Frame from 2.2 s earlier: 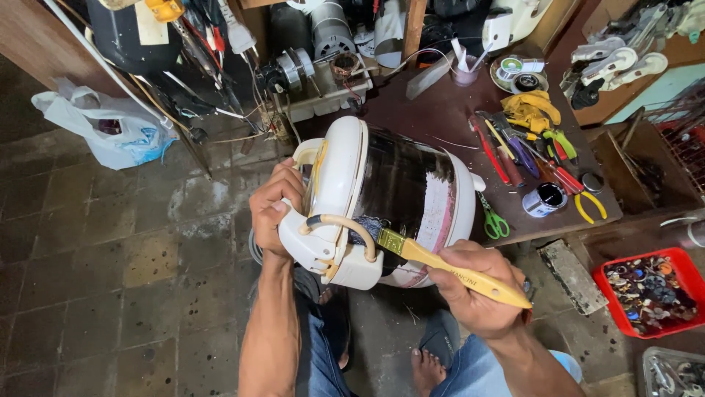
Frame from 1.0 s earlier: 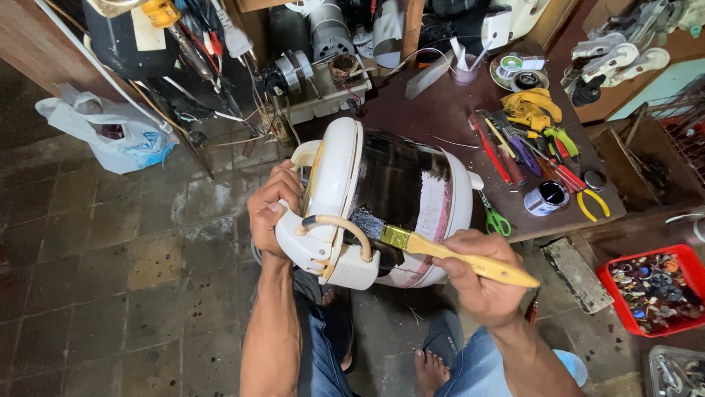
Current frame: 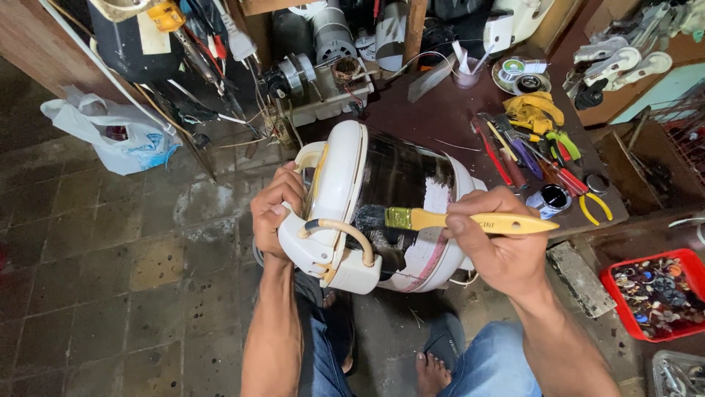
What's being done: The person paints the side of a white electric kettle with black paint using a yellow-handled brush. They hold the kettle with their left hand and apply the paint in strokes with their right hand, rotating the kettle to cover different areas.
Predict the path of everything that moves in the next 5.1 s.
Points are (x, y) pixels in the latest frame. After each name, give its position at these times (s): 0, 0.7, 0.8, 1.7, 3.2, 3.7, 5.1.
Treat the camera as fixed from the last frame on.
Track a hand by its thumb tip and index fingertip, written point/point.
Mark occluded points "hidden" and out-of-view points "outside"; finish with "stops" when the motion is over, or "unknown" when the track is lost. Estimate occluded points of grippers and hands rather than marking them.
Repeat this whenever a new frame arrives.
yellow-handled paintbrush: (455, 222) (470, 217) (473, 229) (564, 257) (476, 251) (485, 296) (466, 281)
left hand: (282, 207)/(294, 218) (281, 210)/(295, 219) (282, 209)/(295, 219) (285, 204)/(297, 219) (284, 207)/(299, 218) (293, 196)/(301, 215) (284, 196)/(299, 210)
right hand: (452, 218)/(450, 210) (468, 215)/(469, 207) (468, 229)/(469, 218) (588, 260)/(591, 254) (463, 244)/(468, 235) (471, 305)/(474, 276) (453, 284)/(451, 269)

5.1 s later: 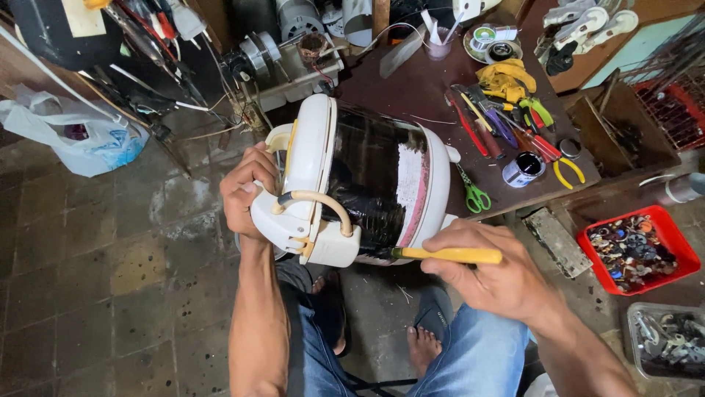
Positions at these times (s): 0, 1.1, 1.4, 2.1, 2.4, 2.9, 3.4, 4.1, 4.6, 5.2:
white electric kettle with black side: (354, 182) (355, 182) (354, 183) (354, 185) (354, 186) (353, 189) (354, 191) stops
yellow-handled paintbrush: (438, 255) (460, 237) (465, 231) (478, 215) (485, 211) (491, 198) (497, 191) (510, 174) (515, 159) (537, 150)
left hand: (251, 184)/(270, 197) (251, 182)/(269, 195) (250, 182)/(269, 195) (251, 183)/(269, 197) (250, 185)/(270, 198) (250, 190)/(268, 202) (256, 190)/(271, 204) stops
right hand: (426, 259)/(423, 244) (450, 237)/(447, 228) (454, 230)/(452, 223) (463, 219)/(462, 209) (467, 215)/(468, 203) (475, 204)/(477, 192) (487, 200)/(488, 186) (497, 180)/(499, 171) (501, 168)/(503, 155) (522, 158)/(522, 145)

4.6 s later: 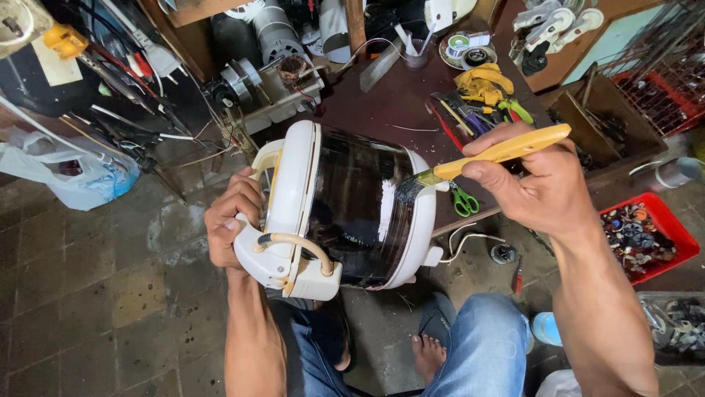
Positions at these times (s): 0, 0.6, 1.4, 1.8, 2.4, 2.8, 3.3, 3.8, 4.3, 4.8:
yellow-handled paintbrush: (483, 161) (497, 149) (455, 119) (482, 104) (459, 111) (460, 108) (458, 99) (469, 83) (457, 97) (527, 81)
right hand: (470, 170)/(472, 158) (487, 159)/(487, 147) (450, 116)/(449, 121) (472, 101)/(462, 99) (437, 105)/(429, 106) (450, 107)/(434, 108) (450, 100)/(437, 100) (463, 83)/(453, 82) (449, 97)/(434, 99) (526, 63)/(519, 64)

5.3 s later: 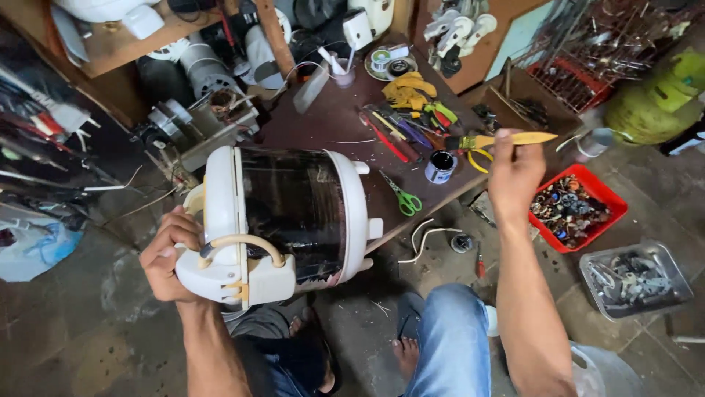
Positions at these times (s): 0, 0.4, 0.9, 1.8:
white electric kettle with black side: (275, 224) (279, 222) (283, 217) (288, 202)
yellow-handled paintbrush: (501, 140) (463, 156) (455, 162) (455, 165)
left hand: (168, 250)/(201, 255) (172, 244)/(206, 252) (177, 238)/(208, 248) (181, 213)/(219, 203)
right hand: (505, 131)/(502, 134) (475, 152)/(468, 163) (459, 166)/(456, 176) (346, 277)/(337, 267)

